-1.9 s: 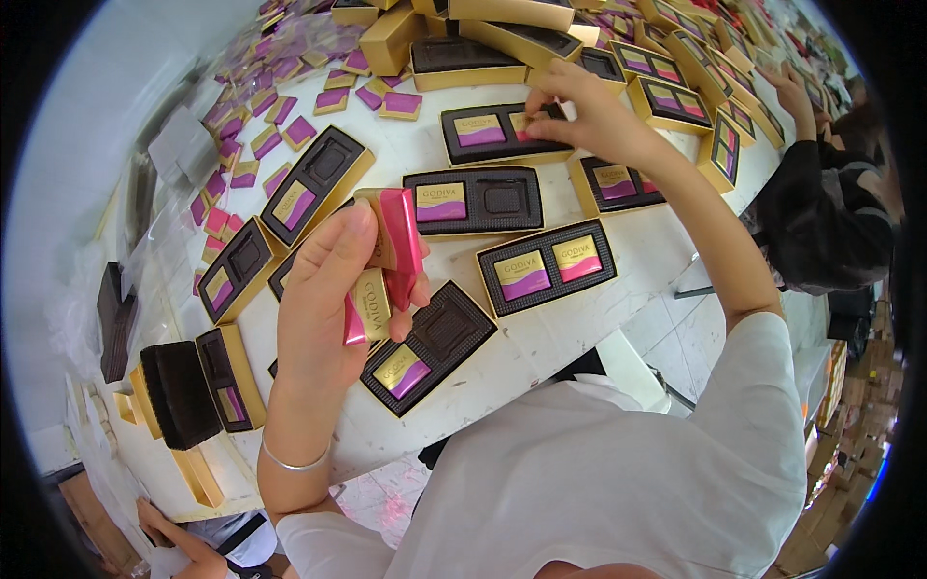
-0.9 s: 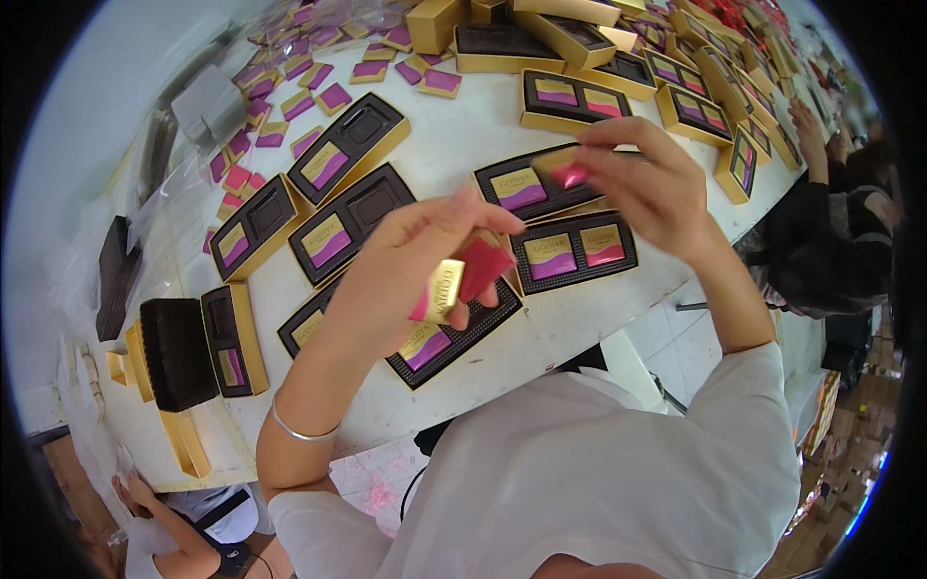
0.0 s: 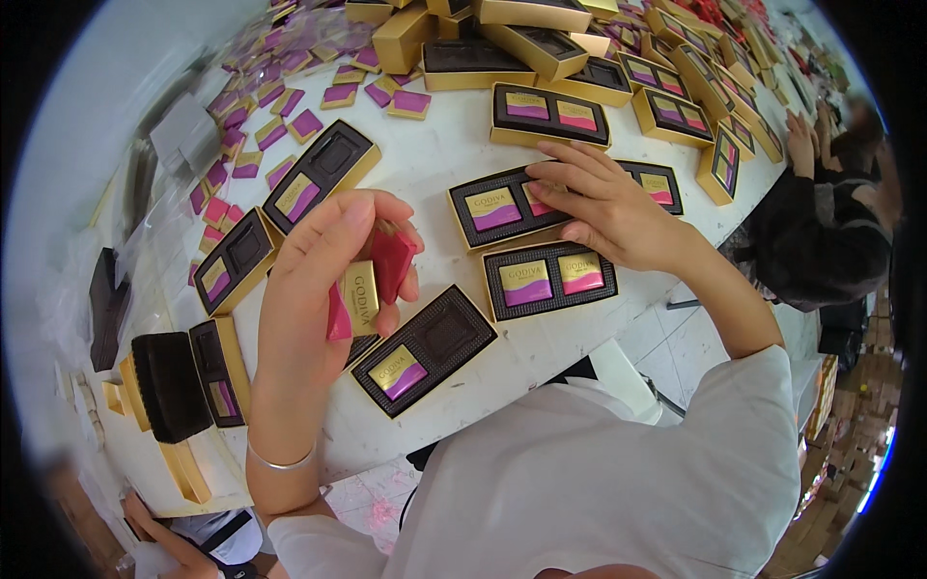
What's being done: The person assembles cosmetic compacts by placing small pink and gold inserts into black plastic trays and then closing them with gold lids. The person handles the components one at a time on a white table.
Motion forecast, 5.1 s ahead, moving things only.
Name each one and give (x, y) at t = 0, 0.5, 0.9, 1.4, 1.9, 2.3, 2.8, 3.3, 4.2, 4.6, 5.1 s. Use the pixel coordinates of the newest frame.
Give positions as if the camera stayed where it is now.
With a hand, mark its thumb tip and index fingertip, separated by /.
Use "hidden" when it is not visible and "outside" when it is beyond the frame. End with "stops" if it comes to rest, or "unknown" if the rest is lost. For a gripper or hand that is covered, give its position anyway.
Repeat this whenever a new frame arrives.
gold box with black tray: (514, 204) (526, 154) stops
gold box with black tray: (424, 350) (424, 350) (424, 350) (424, 350) (431, 343) (491, 260) stops
gold box with black tray: (289, 374) (289, 374) (289, 374) (289, 374) (289, 374) (289, 374) (289, 374) (298, 371) (362, 382) (364, 374) (366, 364)
pink and gold insert: (543, 197) (554, 171) (563, 148) stops
pink and gold insert: (394, 261) (450, 267) (425, 278) (464, 306) (457, 319) (535, 241) stops
pink and gold insert: (355, 301) (397, 313) (375, 361) (369, 365) (364, 369) (360, 372) (399, 417) (358, 316) (381, 354) (384, 350) (387, 344)
pink and gold insert: hidden hidden hidden hidden hidden hidden hidden hidden (329, 389) (385, 351) (347, 208)
left hand: (348, 198)/(403, 215) (417, 246)/(432, 202) (404, 314)/(412, 300) (388, 360)/(368, 315) (426, 403)/(394, 340) (257, 316)/(345, 274) (325, 407)/(366, 346) (319, 391)/(259, 355) (226, 355)/(282, 297) (345, 375)/(378, 323) (262, 559)/(268, 472)
right hand: (564, 231)/(538, 193) (516, 259)/(473, 229) (458, 294)/(436, 283) (501, 326)/(475, 311) (470, 365)/(458, 328) (519, 327)/(496, 249) (409, 423)/(377, 417) (379, 336)/(352, 329) (414, 390)/(363, 386) (425, 352)/(397, 341) (373, 210)/(355, 196)

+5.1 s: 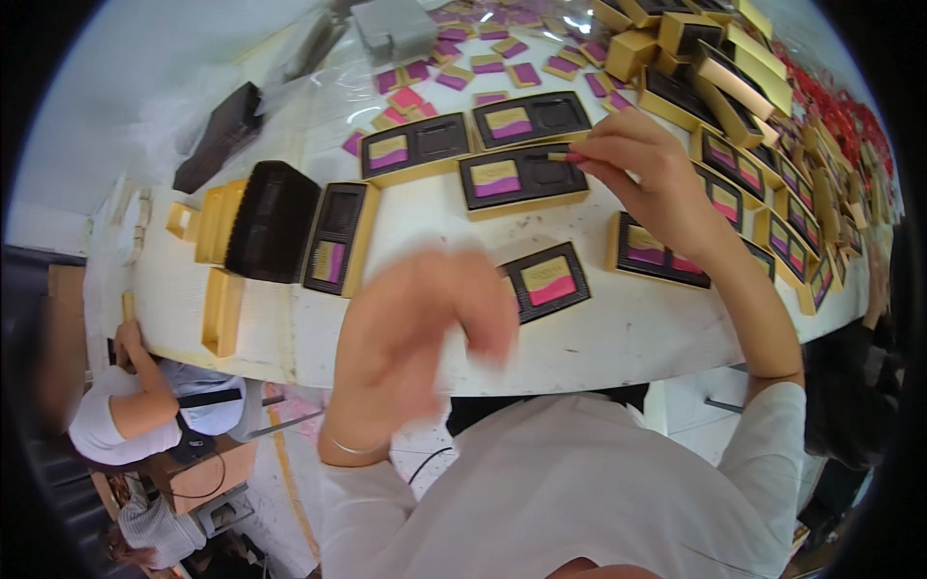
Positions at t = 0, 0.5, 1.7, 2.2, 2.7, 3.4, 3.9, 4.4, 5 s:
gold box with black tray: (523, 178) (523, 178) (505, 176) (599, 201) stops
pink and gold insert: (566, 156) (553, 169) (532, 159) (624, 192) (633, 202) stops
pink and gold insert: hidden hidden hidden hidden hidden (444, 76) (405, 86) (452, 88) (424, 115)
left hand: (445, 407)/(494, 311) (217, 578)/outside (438, 119)/(413, 95) (441, 124)/(424, 109) (461, 128)/(435, 106) (426, 65)/(430, 66) (409, 59)/(423, 54) (447, 37)/(474, 62) (427, 99)/(439, 107)
right hand: (587, 170)/(581, 150) (564, 175)/(559, 167) (548, 165)/(526, 139) (627, 192)/(614, 173) (445, 83)/(436, 84) (575, 103)/(560, 87) (558, 114)/(559, 109) (469, 115)/(451, 76) (454, 122)/(433, 102)

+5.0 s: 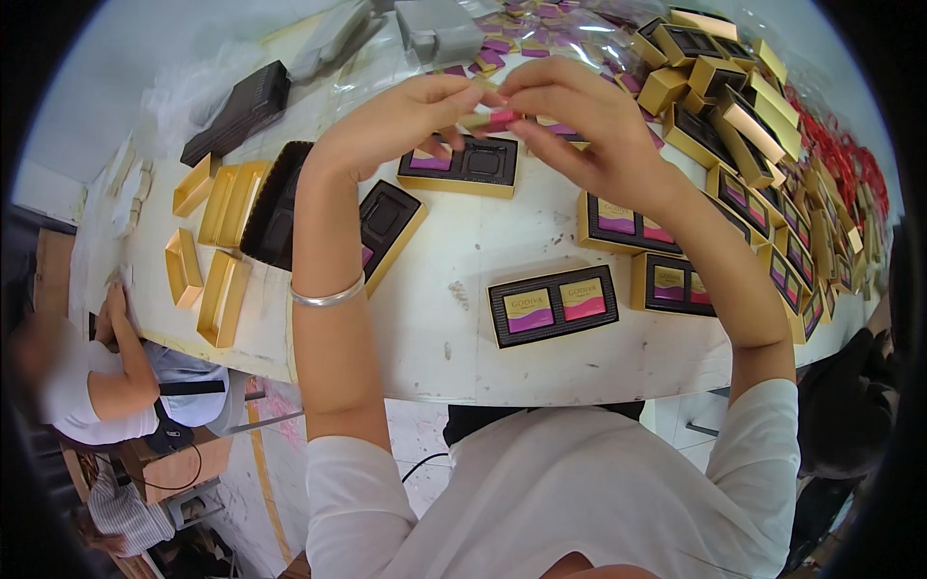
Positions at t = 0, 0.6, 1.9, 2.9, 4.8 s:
gold box with black tray: (678, 284) (678, 284) (678, 284) hidden (773, 327)
gold box with black tray: (459, 164) (459, 165) (548, 182) stops
gold box with black tray: (385, 232) (385, 232) (385, 232) (385, 282) (612, 309)
pink and gold insert: (492, 119) (475, 159) (572, 184) stops
pink and gold insert: hidden hidden (461, 118) hidden (667, 317)
left hand: (483, 104)/(486, 115) (439, 172)/(427, 144) (387, 272)/(315, 220) (404, 312)/(372, 254) (642, 345)/(688, 263)
right hand: (517, 132)/(505, 108) (486, 168)/(482, 158) (487, 112)/(444, 111) (424, 303)/(425, 294) (751, 360)/(773, 312)

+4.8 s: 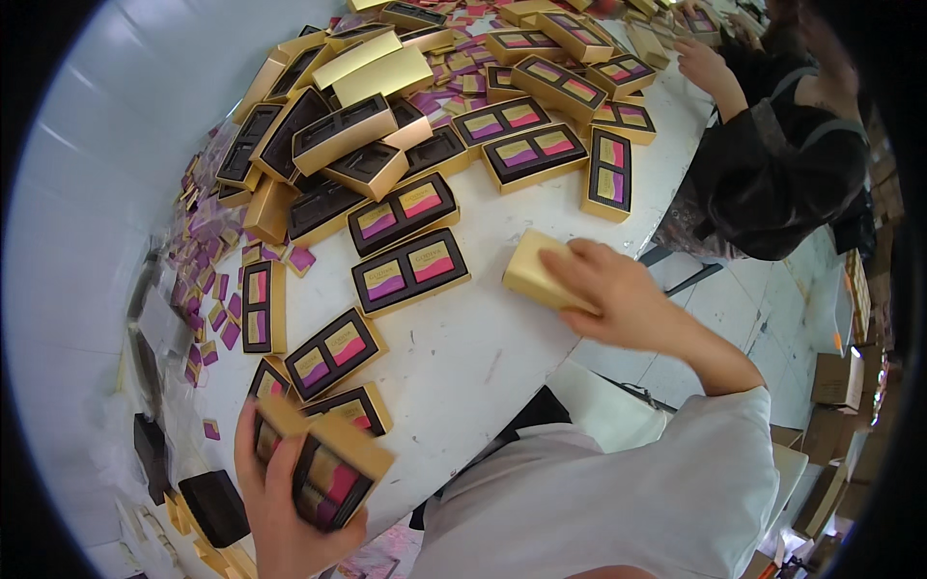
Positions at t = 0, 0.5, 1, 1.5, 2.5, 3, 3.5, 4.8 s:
gold box with black tray: (403, 213) (403, 213) (403, 213) (419, 261) (451, 226) (468, 253) (573, 23) hidden
gold box with black tray: (410, 271) (410, 271) (410, 271) (439, 326) (487, 295) (497, 320) (591, 86) hidden
gold box with black tray: (348, 415) (348, 415) (348, 415) (352, 426) (341, 342) hidden hidden hidden
gold box with black tray: (333, 353) (333, 353) (333, 353) (349, 369) (315, 244) hidden hidden hidden
gold box with black tray: (264, 307) (264, 307) (264, 307) (264, 307) (264, 307) (264, 307) (264, 307) (514, 4)
pink and gold insert: (430, 261) (430, 261) (430, 261) (464, 308) (509, 265) (521, 293) hidden hidden
pink and gold insert: (352, 415) (352, 415) (352, 415) (359, 426) (334, 352) hidden hidden hidden
pink and gold insert: (345, 343) (345, 343) (345, 343) (363, 364) (309, 238) hidden hidden hidden
pink and gold insert: (256, 287) (256, 287) (256, 287) (256, 287) (256, 287) (256, 287) (256, 287) outside
left hand: (344, 499)/(304, 439) (575, 58)/outside (366, 430)/(312, 335) (374, 455)/(354, 379) (359, 386)/(313, 243) outside (268, 359)/(227, 283) outside
right hand: (571, 315)/(553, 242) (643, 11)/(642, 7) (459, 312)/(409, 240) (492, 340)/(417, 291) (539, 302)/(489, 251) (535, 318)/(490, 270) (612, 98)/(608, 42) outside

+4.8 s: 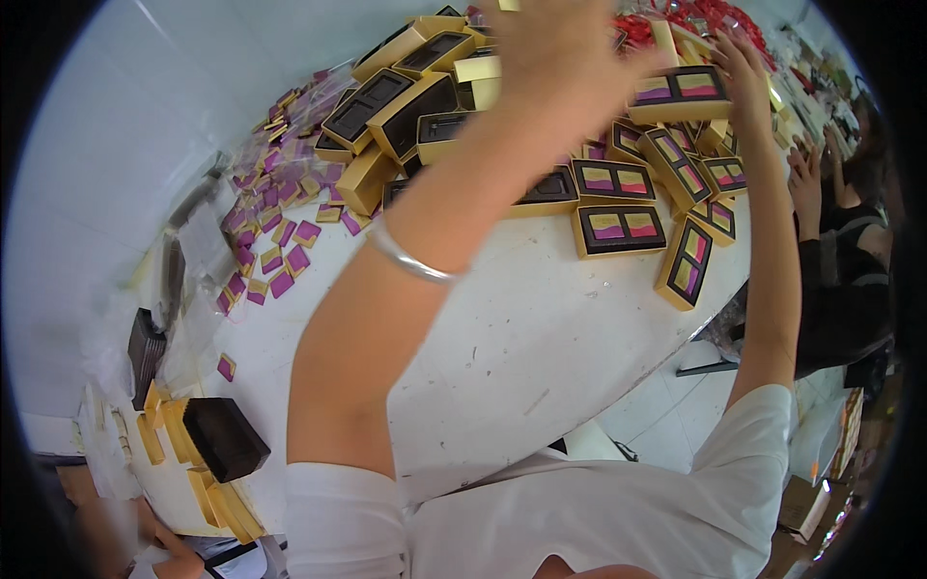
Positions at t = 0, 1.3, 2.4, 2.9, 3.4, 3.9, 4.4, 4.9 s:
gold box with black tray: hidden (300, 318) (300, 318) (300, 318) (300, 318) (300, 318) (320, 273) (364, 237)
gold box with black tray: hidden hidden (395, 213) (398, 325) (407, 323) (407, 323) (440, 233) (423, 274)
gold box with black tray: hidden (521, 215) (452, 360) (426, 376) (427, 377) (429, 324) (442, 290) (442, 330)
gold box with black tray: hidden hidden hidden (336, 220) (367, 175) (456, 377) (474, 351) (448, 384)
left hand: (638, 59)/outside (291, 355)/(251, 312) (442, 412)/(423, 356) (410, 424)/(421, 387) (416, 421)/(411, 371) (430, 370)/(403, 302) (349, 305)/(325, 271) (413, 282)/(387, 226)
right hand: (708, 42)/(707, 32) (487, 206)/(486, 167) (428, 178)/(427, 195) (421, 333)/(399, 307) (396, 173)/(385, 144) (489, 338)/(479, 298) (421, 310)/(409, 263) (411, 208)/(389, 186)

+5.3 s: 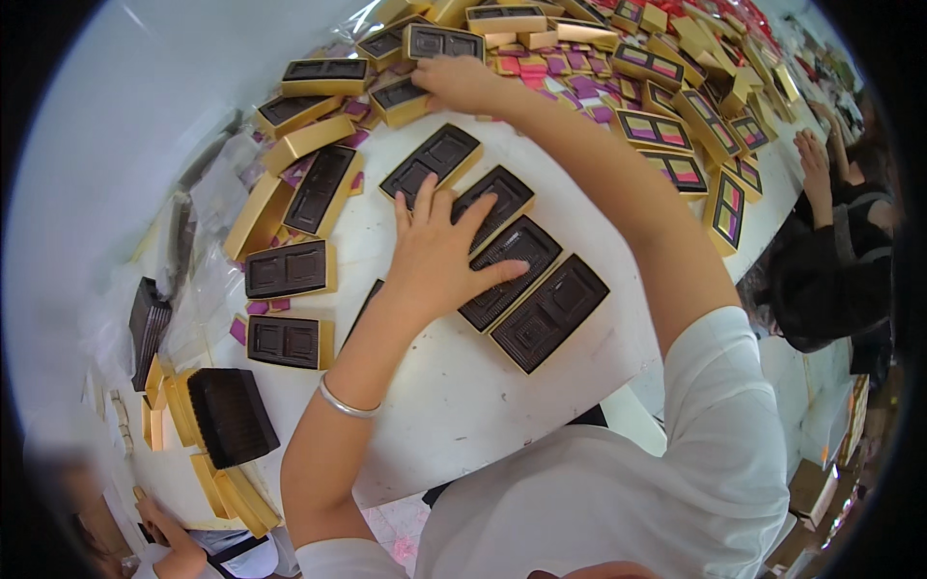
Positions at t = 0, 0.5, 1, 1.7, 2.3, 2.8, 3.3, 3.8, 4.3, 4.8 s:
gold box with black tray: (432, 164) (446, 155) (431, 140) stops
gold box with black tray: (490, 207) (483, 192) (466, 172) stops
gold box with black tray: (507, 271) (504, 249) (496, 219) stops
gold box with black tray: (406, 96) (586, 357) (569, 334) (569, 334) (569, 334) (569, 334) (569, 334) (569, 334) (569, 334) (539, 324)
gold box with black tray: (368, 311) (368, 311) (402, 340) (344, 231) (351, 205) stops
gold box with black tray: (443, 43) (443, 43) (441, 97) (478, 113) (406, 261) (406, 261) (406, 261) (366, 263) (384, 251) (384, 251)
gold box with black tray: (323, 190) (323, 190) (323, 190) (323, 190) (293, 197) (318, 297) (401, 306) stops
gold box with black tray: (288, 342) (288, 342) (288, 342) (288, 342) (288, 342) (281, 350) (274, 359) (394, 457) (444, 365) (444, 365)
gold box with black tray: (290, 269) (290, 269) (290, 269) (290, 269) (290, 269) (290, 269) (290, 269) (290, 269) (246, 297) (332, 437)
left hand: (518, 271)/(484, 198) (507, 246)/(473, 168) (420, 372)/(423, 318) (361, 256)/(318, 211) (313, 201)/(288, 175) (323, 324)/(310, 257) (328, 372)/(296, 318) (432, 484)/(408, 422) (270, 321)/(246, 270) (349, 459)/(335, 409)
right hand: (430, 105)/(421, 83) (623, 380)/(620, 354) (487, 111)/(464, 90) (511, 80)/(471, 94) (398, 183)/(390, 137) (406, 235)/(370, 188) (397, 311)/(351, 249) (369, 290)/(356, 239) (570, 307)/(553, 228) (538, 336)/(533, 268)

